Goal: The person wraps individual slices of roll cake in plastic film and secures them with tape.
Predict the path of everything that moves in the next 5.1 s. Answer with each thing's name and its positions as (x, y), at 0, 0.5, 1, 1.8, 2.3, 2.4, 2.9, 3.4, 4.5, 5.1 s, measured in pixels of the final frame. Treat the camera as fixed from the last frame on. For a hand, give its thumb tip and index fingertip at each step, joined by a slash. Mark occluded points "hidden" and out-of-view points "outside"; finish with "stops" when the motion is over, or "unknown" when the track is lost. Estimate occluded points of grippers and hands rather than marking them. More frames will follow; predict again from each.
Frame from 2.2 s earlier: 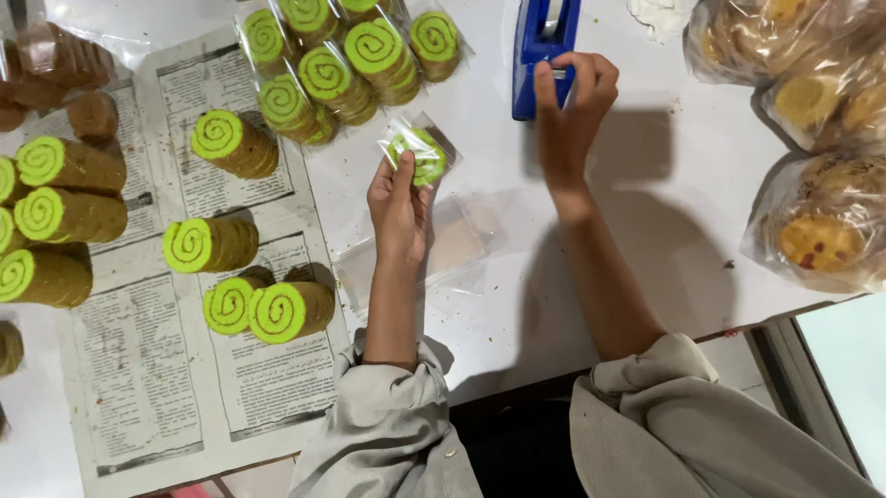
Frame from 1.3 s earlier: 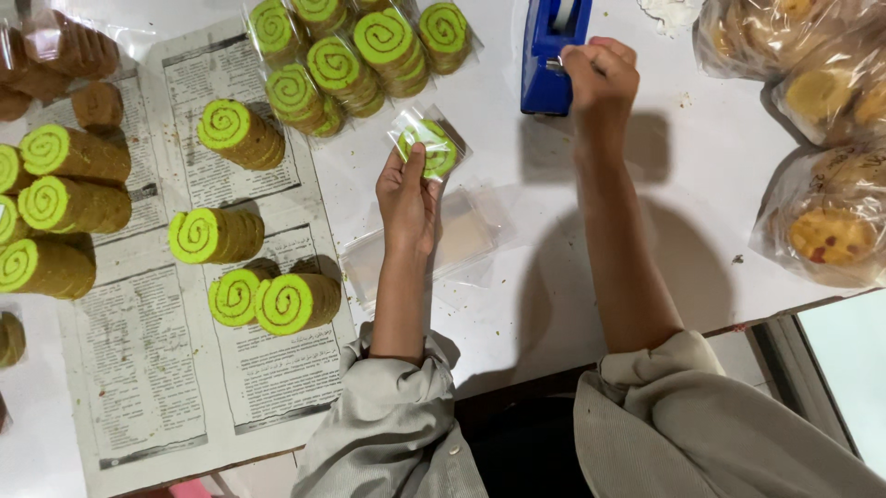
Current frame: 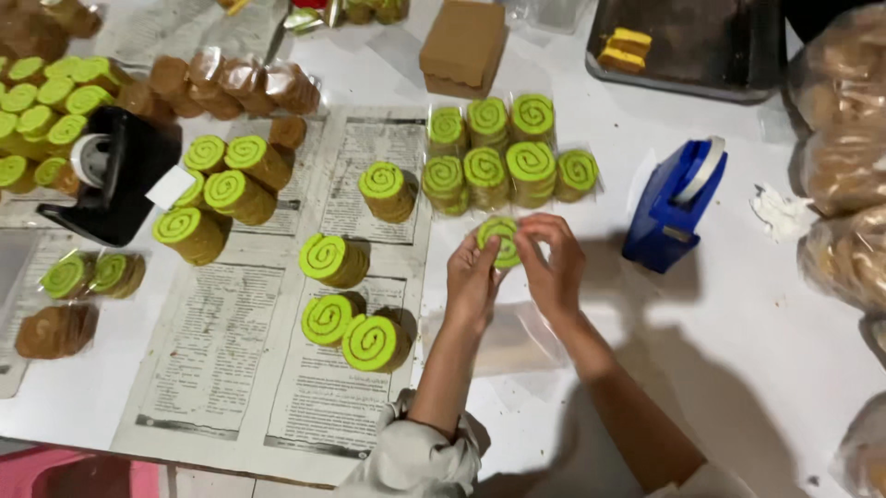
green roll cake slice in plastic wrap: (498, 242) (504, 246) (507, 239) (510, 235) (502, 236) (502, 238) (498, 236) (518, 251) (522, 253) (531, 253)
left hand: (496, 236)/(494, 220) (500, 239)/(495, 223) (505, 235)/(500, 214) (505, 238)/(499, 212) (499, 237)/(491, 211) (495, 238)/(474, 218) (495, 237)/(474, 226) (520, 248)/(492, 227) (528, 258)/(525, 229) (533, 265)/(534, 231)
right hand: (515, 231)/(522, 229) (523, 237)/(531, 239) (521, 240)/(523, 240) (521, 246)/(519, 249) (513, 250)/(511, 257) (509, 250)/(509, 256) (508, 257)/(506, 259) (521, 241)/(561, 204) (526, 237)/(528, 243) (528, 243)/(542, 221)

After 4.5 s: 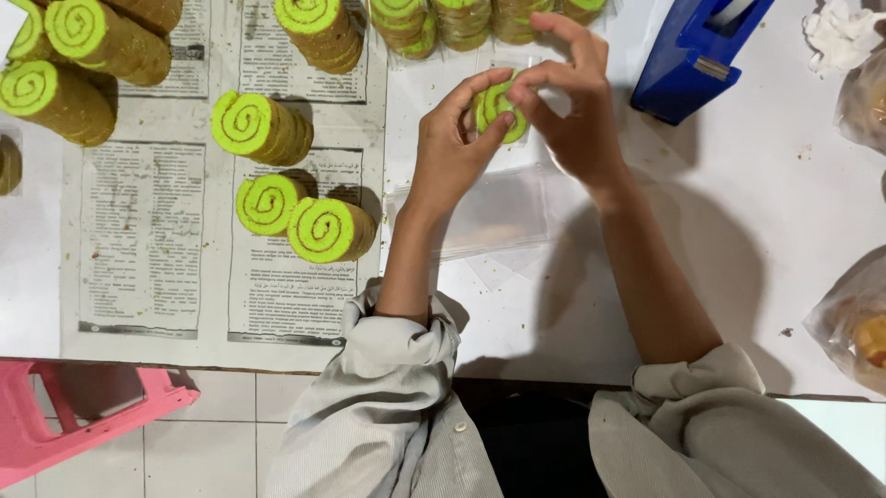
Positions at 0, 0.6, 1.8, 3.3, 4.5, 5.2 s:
green roll cake slice in plastic wrap: (503, 112) (514, 111) hidden outside stops
clear plastic film sheet: hidden hidden hidden (476, 214) (408, 103) (227, 172)
left hand: (511, 117)/(508, 74) (516, 126)/(519, 77) (462, 92)/(445, 53) (435, 90)/(422, 57) (339, 121)/(342, 79) (158, 220)/(132, 157)
right hand: (508, 86)/(510, 96) (511, 96)/(531, 60) outside/(628, 26) (484, 214)/(471, 156) (444, 107)/(434, 80) (337, 239)/(318, 221)

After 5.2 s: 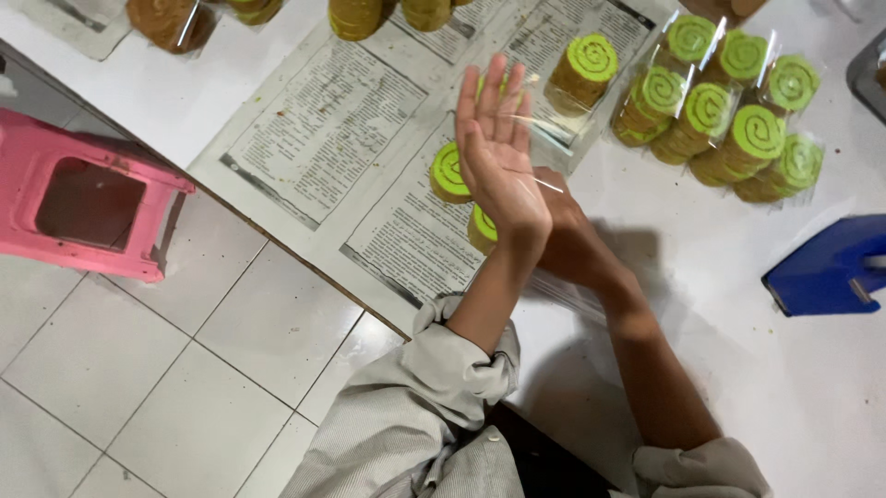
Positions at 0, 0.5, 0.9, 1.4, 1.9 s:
green spiral roll cake slice: (483, 225) (485, 220) (540, 201) (687, 208) (698, 212)
clear plastic film sheet: (537, 127) (544, 132) (560, 124) (609, 164) (652, 214)
left hand: (468, 125)/(473, 72) (482, 120)/(482, 67) (483, 126)/(481, 71) (610, 141)/(605, 102) (664, 196)/(675, 181)
right hand: (514, 226)/(512, 203) (508, 234)/(511, 188) (529, 233)/(544, 161) (682, 230)/(727, 184) (686, 233)/(749, 196)

